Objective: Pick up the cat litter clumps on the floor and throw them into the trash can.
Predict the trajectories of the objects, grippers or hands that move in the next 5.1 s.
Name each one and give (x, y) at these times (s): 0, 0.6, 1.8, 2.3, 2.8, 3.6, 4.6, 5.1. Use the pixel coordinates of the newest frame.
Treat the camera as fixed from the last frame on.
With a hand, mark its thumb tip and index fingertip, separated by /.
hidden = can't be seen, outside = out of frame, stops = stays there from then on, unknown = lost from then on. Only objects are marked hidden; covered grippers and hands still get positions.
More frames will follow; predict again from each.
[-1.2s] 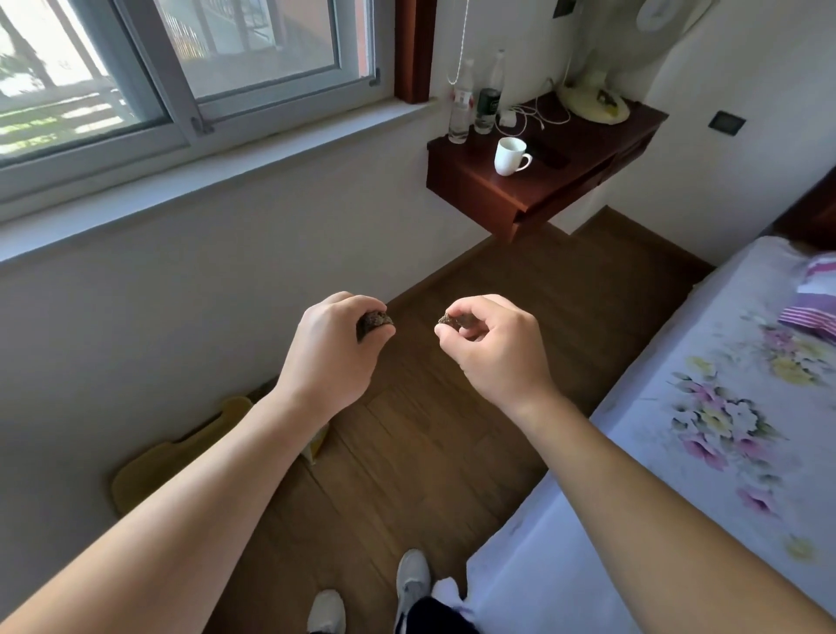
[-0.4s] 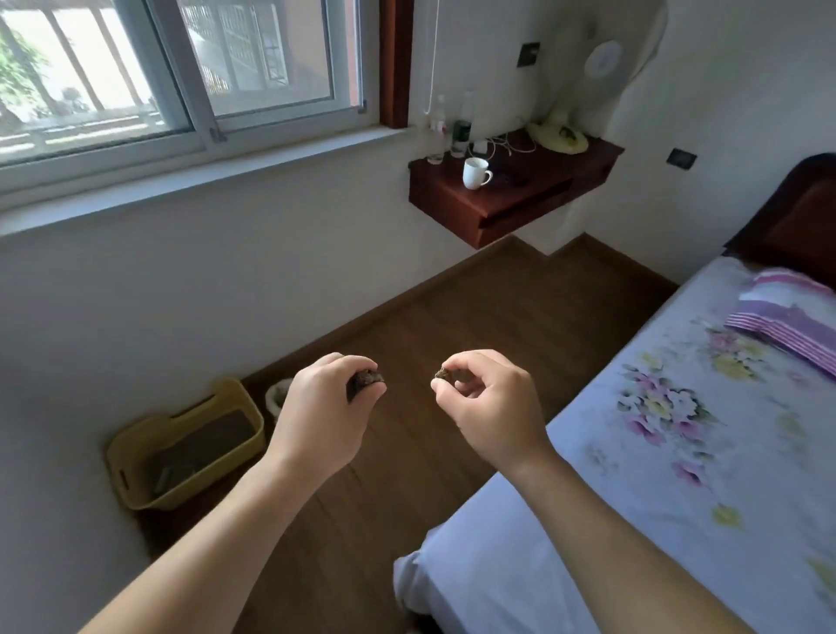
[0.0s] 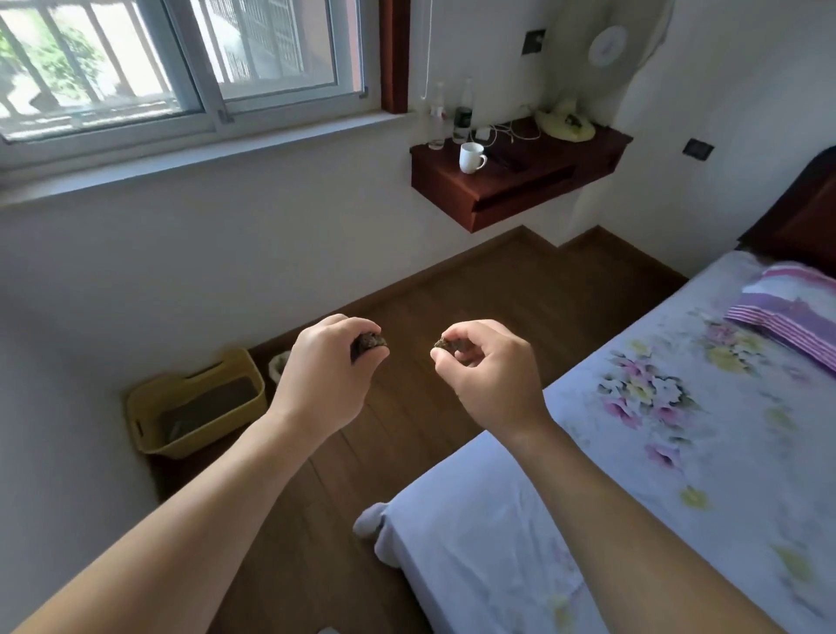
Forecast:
dark cat litter clump: (368, 342) (503, 537) outside hidden hidden hidden hidden hidden
dark cat litter clump: (451, 345) (653, 551) outside hidden hidden hidden hidden hidden
left hand: (383, 343)/(378, 325) (523, 541)/(511, 506) unknown
right hand: (439, 346)/(441, 342) (637, 556)/(634, 545) outside unknown

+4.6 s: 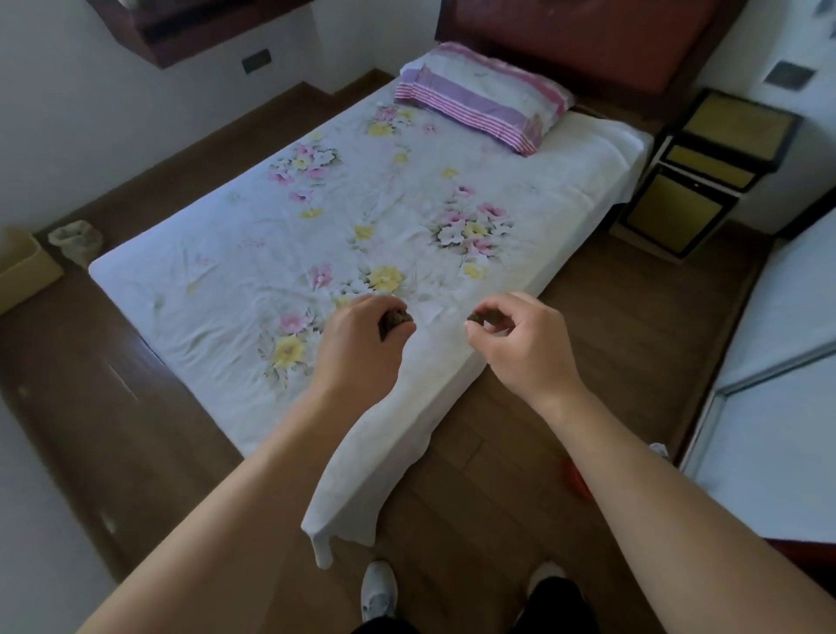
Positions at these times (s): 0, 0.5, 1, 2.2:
dark cat litter clump: (396, 319) (625, 318) (660, 396) hidden
dark cat litter clump: (485, 316) (707, 312) (721, 413) hidden
left hand: (407, 318)/(407, 312) (638, 315)/(633, 307) (674, 399)/(667, 391) (631, 462)/(619, 445)
right hand: (472, 322)/(473, 320) (692, 317)/(692, 314) (707, 412)/(706, 408) (640, 461)/(642, 450)

